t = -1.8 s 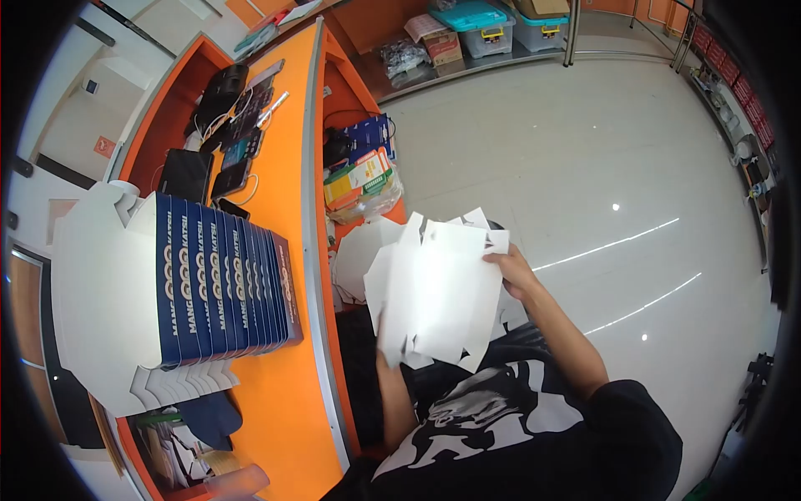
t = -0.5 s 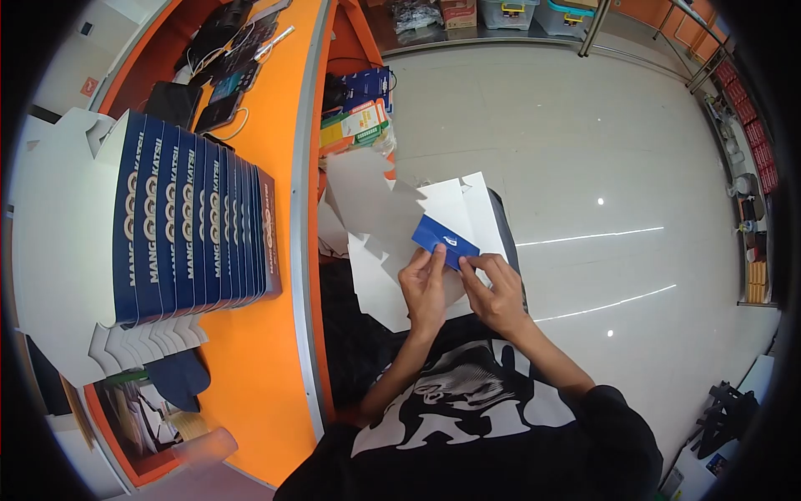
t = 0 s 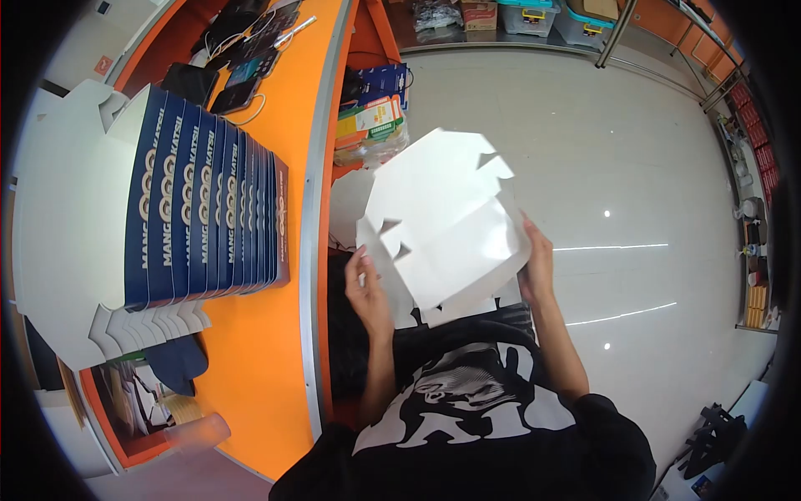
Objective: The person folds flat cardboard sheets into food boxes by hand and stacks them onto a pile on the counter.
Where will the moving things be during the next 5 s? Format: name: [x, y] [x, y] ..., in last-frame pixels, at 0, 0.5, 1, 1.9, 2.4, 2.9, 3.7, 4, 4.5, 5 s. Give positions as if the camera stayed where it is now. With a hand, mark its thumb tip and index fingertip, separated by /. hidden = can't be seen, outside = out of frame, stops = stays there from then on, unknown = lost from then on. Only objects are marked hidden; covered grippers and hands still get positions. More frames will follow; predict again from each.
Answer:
blue, orange and white cardboard food box: [448, 228] [430, 233] [432, 244] [427, 228] [423, 220] [425, 206] [473, 220] [474, 229] [463, 236] [426, 254]
left hand: [375, 257]/[370, 243] [403, 251]/[425, 243] [394, 246]/[424, 245] [428, 260]/[418, 251] [436, 268]/[417, 251] [461, 271]/[424, 238] [460, 270]/[420, 232] [457, 270]/[417, 232] [445, 270]/[399, 236] [398, 274]/[380, 254]
right hand: [524, 223]/[510, 215] [494, 240]/[508, 214] [449, 312]/[438, 298] [460, 279]/[460, 269] [455, 283]/[453, 277] [438, 250]/[450, 233] [463, 249]/[470, 240] [457, 253]/[469, 246] [435, 265]/[438, 244] [502, 224]/[506, 216]

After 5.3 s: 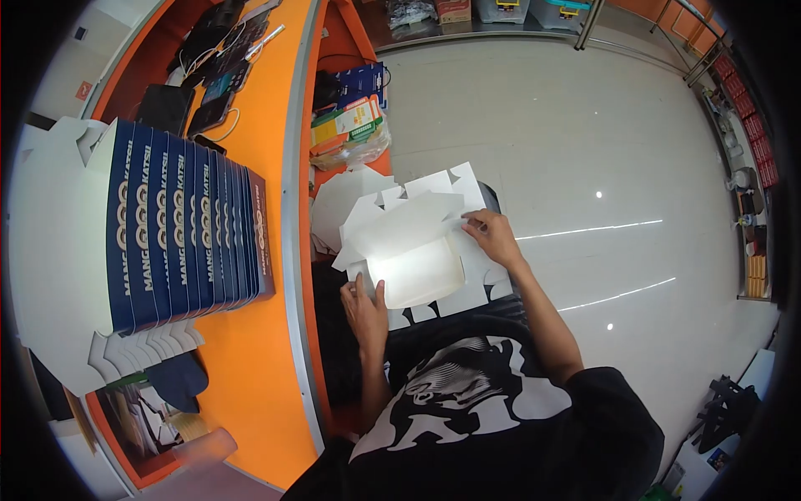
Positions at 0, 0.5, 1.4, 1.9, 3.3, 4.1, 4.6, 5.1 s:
blue, orange and white cardboard food box: [408, 253] [409, 252] [407, 254] [414, 252] [409, 224] [88, 174] [106, 166] [118, 165]
left hand: [382, 283]/[363, 273] [458, 272]/[452, 255] [455, 276]/[457, 268] [408, 277]/[396, 276] [325, 283]/[295, 241] [127, 335]/[113, 334] [126, 337]/[110, 342] [128, 331]/[107, 345]
right hand: [466, 228]/[466, 217] [467, 246]/[466, 241] [451, 261]/[457, 260] [451, 254]/[454, 243] [495, 148]/[466, 144] [50, 162]/[74, 144] [74, 155]/[90, 135] [80, 151]/[87, 121]

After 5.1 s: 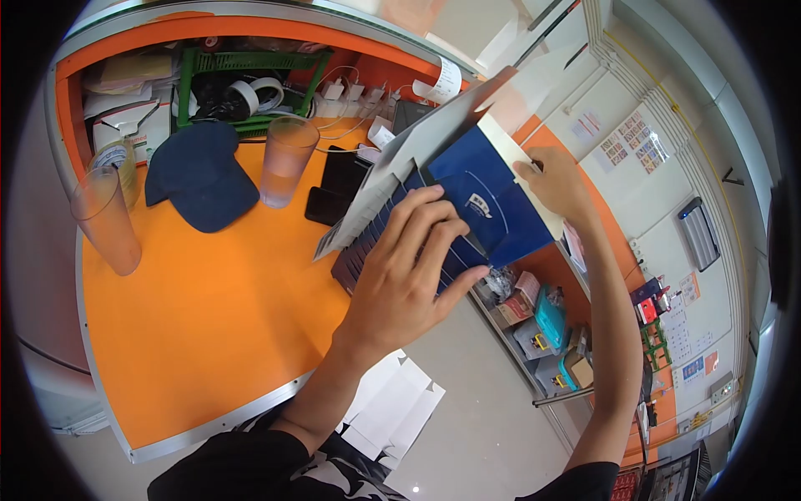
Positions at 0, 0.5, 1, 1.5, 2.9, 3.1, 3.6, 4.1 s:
blue, orange and white cardboard food box: [491, 190] [477, 181] [472, 161] [472, 151] [488, 169] [481, 167] [480, 152] [497, 157]
left hand: [479, 271]/[461, 232] [478, 270]/[462, 232] [477, 272]/[462, 239] [480, 272]/[462, 242] [482, 277]/[477, 258] [486, 278]/[482, 260] [488, 284]/[490, 268] [499, 293]/[494, 237]
right hand: [519, 164]/[529, 166] [450, 169]/[487, 172] [450, 177]/[476, 178] [450, 173]/[479, 173] [493, 244]/[505, 220] [481, 210]/[484, 188] [452, 195]/[478, 195] [457, 179]/[466, 209]

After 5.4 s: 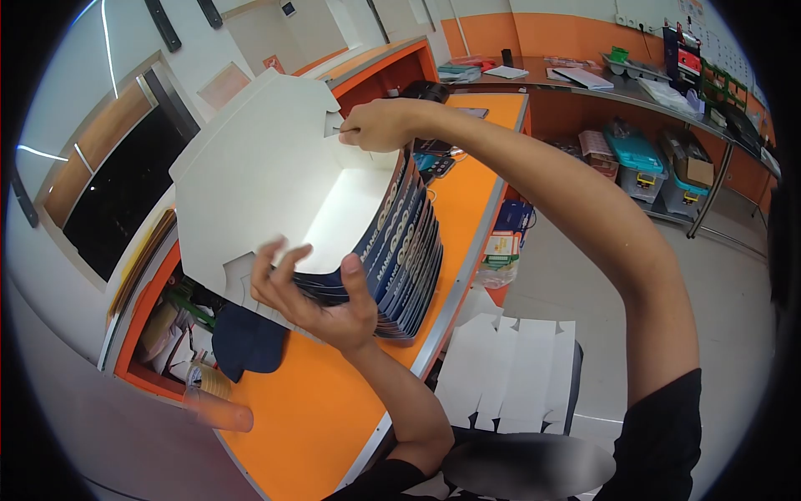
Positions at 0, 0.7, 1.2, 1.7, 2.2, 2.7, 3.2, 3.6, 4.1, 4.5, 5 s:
flat white cardboard box sheet: [507, 372] [507, 372] [507, 372] [507, 372] [507, 372] [507, 372] [514, 367] [511, 369] [529, 363] [551, 368] [533, 365]
left hand: [349, 246]/[310, 254] [330, 248]/[310, 261] [326, 250]/[304, 256] [318, 420]/[297, 347] [571, 474]/[619, 467] [583, 452]/[604, 452] [455, 383]/[432, 370] [457, 381]/[441, 365] [434, 368]/[456, 359] [548, 394]/[533, 352] [501, 376]/[516, 360]
right hand: [342, 136]/[357, 144] [345, 137]/[357, 147] [340, 139]/[359, 141] [573, 256]/[553, 257] [546, 414]/[575, 395] [565, 391]/[576, 380] [559, 386]/[575, 372] [549, 385]/[559, 377] [571, 403]/[579, 377] [560, 407]/[582, 375] [548, 386]/[568, 355]

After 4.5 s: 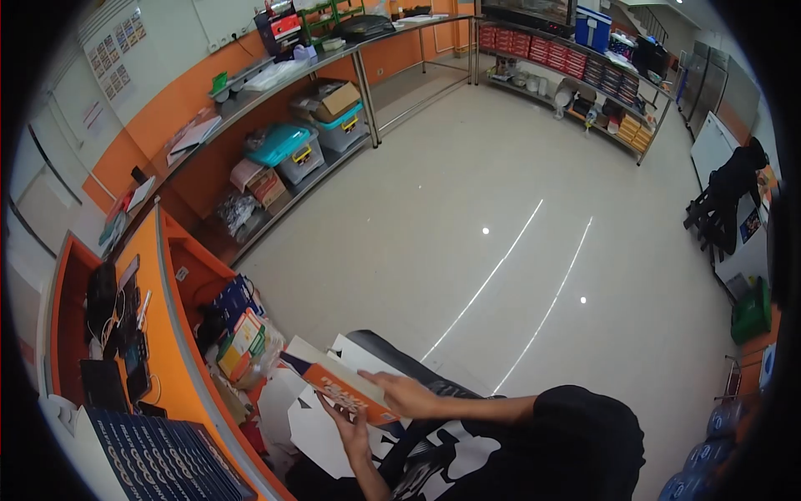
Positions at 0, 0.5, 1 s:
flat white cardboard box sheet: [335, 395] [327, 405] [338, 376]
left hand: [361, 406]/[320, 393] [319, 439]/[322, 409] [290, 471]/[294, 449]
right hand: [384, 398]/[362, 367] [356, 400]/[339, 367] [378, 376]/[376, 348]

